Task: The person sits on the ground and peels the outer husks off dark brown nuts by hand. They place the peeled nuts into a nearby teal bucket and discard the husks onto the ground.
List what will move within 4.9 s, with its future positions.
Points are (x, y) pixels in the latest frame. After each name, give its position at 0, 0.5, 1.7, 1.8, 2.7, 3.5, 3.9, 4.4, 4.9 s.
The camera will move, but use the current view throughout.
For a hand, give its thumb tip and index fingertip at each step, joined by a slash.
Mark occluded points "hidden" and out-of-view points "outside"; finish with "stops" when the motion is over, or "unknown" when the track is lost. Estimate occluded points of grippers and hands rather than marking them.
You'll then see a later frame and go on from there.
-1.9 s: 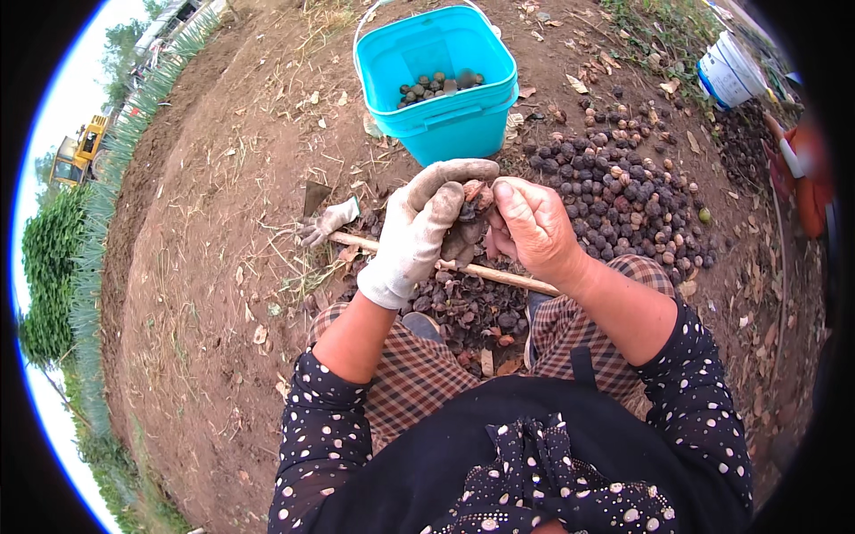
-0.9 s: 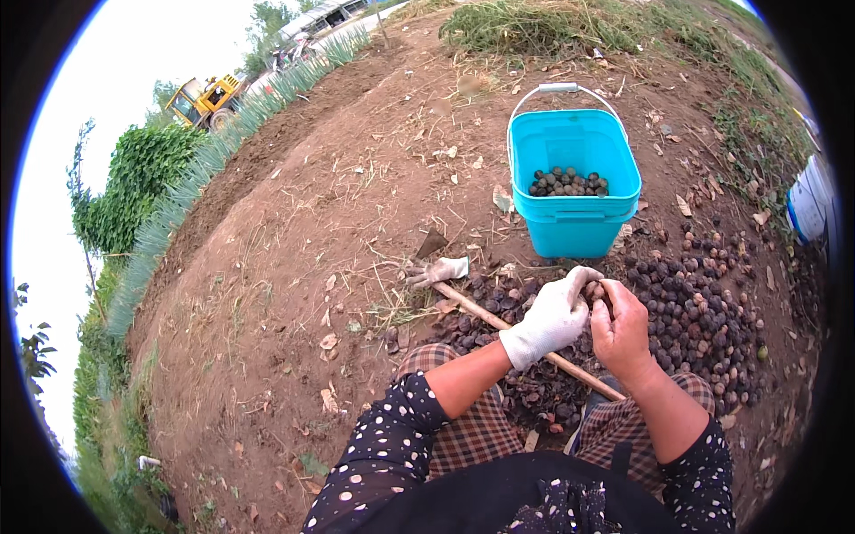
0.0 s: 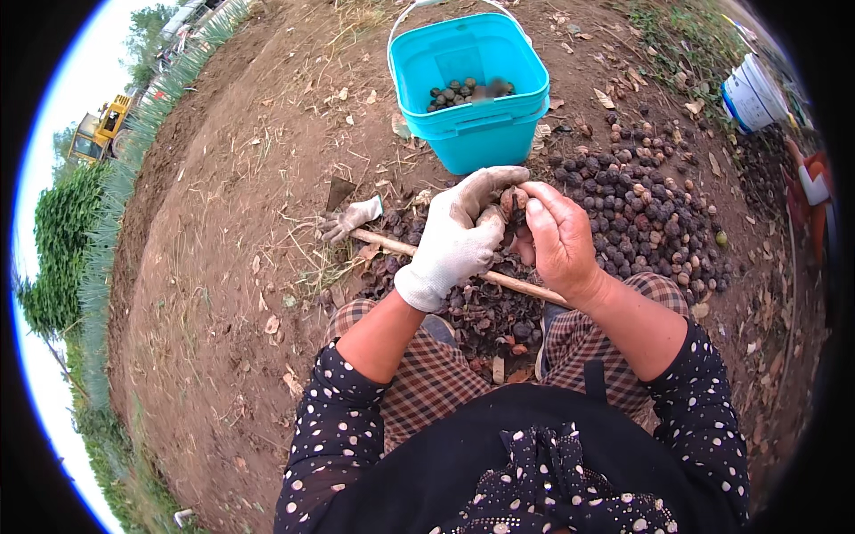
small brown walnut: (513, 203) (506, 206) (498, 206) (499, 206) (481, 218) (481, 178) (500, 195) (506, 230) (495, 231)
left hand: (494, 208)/(520, 171) (507, 218)/(507, 178) (511, 222)/(496, 186) (512, 221)/(495, 185) (500, 241)/(482, 196) (484, 175)/(492, 164) (499, 187)/(509, 178) (519, 236)/(519, 203) (505, 253)/(515, 196)
right hand: (529, 199)/(507, 199) (527, 195)/(504, 206) (522, 214)/(516, 216) (524, 214)/(517, 216) (497, 225)/(489, 220) (524, 211)/(534, 224) (517, 220)/(526, 182) (517, 231)/(499, 226) (510, 239)/(506, 241)

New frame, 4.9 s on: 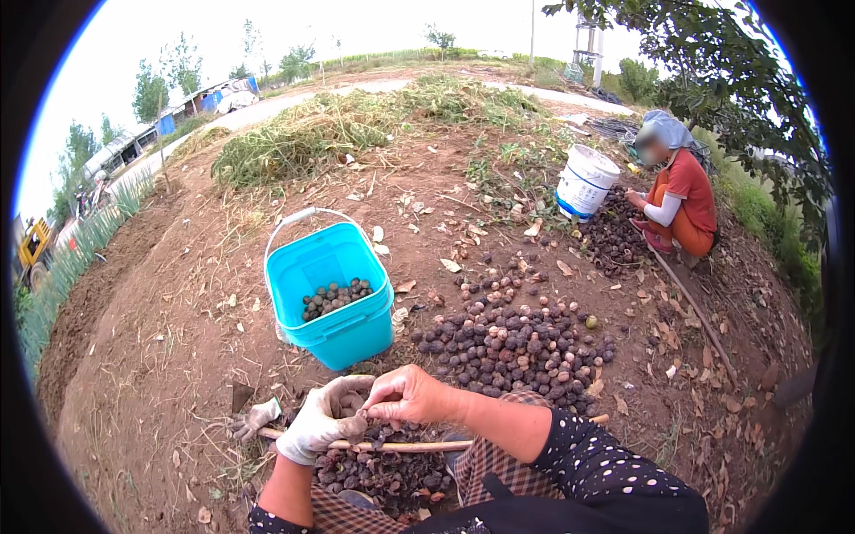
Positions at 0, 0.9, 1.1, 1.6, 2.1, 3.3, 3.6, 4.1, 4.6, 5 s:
small brown walnut: (358, 409) (321, 326) (309, 289) hidden hidden hidden hidden hidden hidden hidden
dark-husked walnut: hidden hidden hidden hidden (499, 413) (340, 391) (348, 405) (346, 407) (367, 425) (368, 428)
left hand: (366, 421)/(368, 381) (318, 326)/(320, 313) (299, 275)/(294, 275) (323, 412)/(320, 407) (316, 429)/(315, 422) (368, 405)/(344, 370) (367, 421)/(353, 393) (367, 432)/(346, 382) (371, 442)/(367, 409) (370, 447)/(366, 419)
right hand: (370, 411)/(369, 413) (399, 434)/(398, 424) (392, 450)/(388, 437) (523, 395)/(523, 394) (501, 425)/(496, 418) (360, 391)/(376, 392) (352, 400)/(363, 397) (360, 407)/(356, 398) (374, 426)/(353, 428) (371, 432)/(354, 430)

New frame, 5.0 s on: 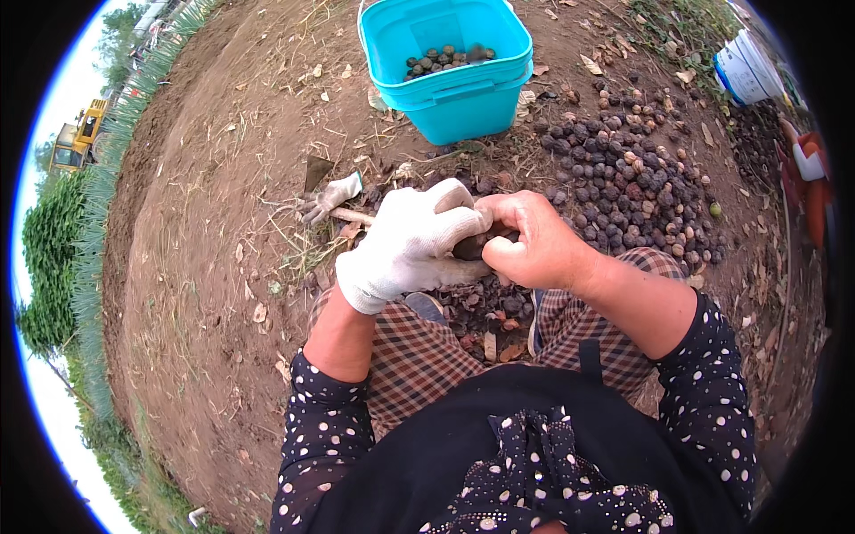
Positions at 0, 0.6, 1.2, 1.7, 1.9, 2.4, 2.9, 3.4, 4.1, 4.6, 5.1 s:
dark-husked walnut: (484, 239) (462, 219) (453, 199) (465, 222) (466, 227) (459, 201) (468, 194) (471, 181) (471, 189) (473, 198) (467, 199)
left hand: (479, 269)/(486, 227) (475, 255)/(472, 188) (466, 222)/(458, 164) (474, 239)/(480, 202) (472, 240)/(475, 205) (467, 226)/(456, 175) (478, 222)/(452, 171) (475, 209)/(453, 156) (489, 201)/(451, 171) (484, 206)/(460, 187) (468, 197)/(459, 186)
right hand: (485, 245)/(461, 238) (483, 234)/(475, 230) (481, 215)/(479, 220) (486, 229)/(497, 225) (493, 214)/(497, 211) (481, 221)/(469, 212) (495, 204)/(469, 199) (486, 205)/(481, 183) (491, 212)/(471, 171) (488, 224)/(495, 202) (493, 219)/(479, 192)

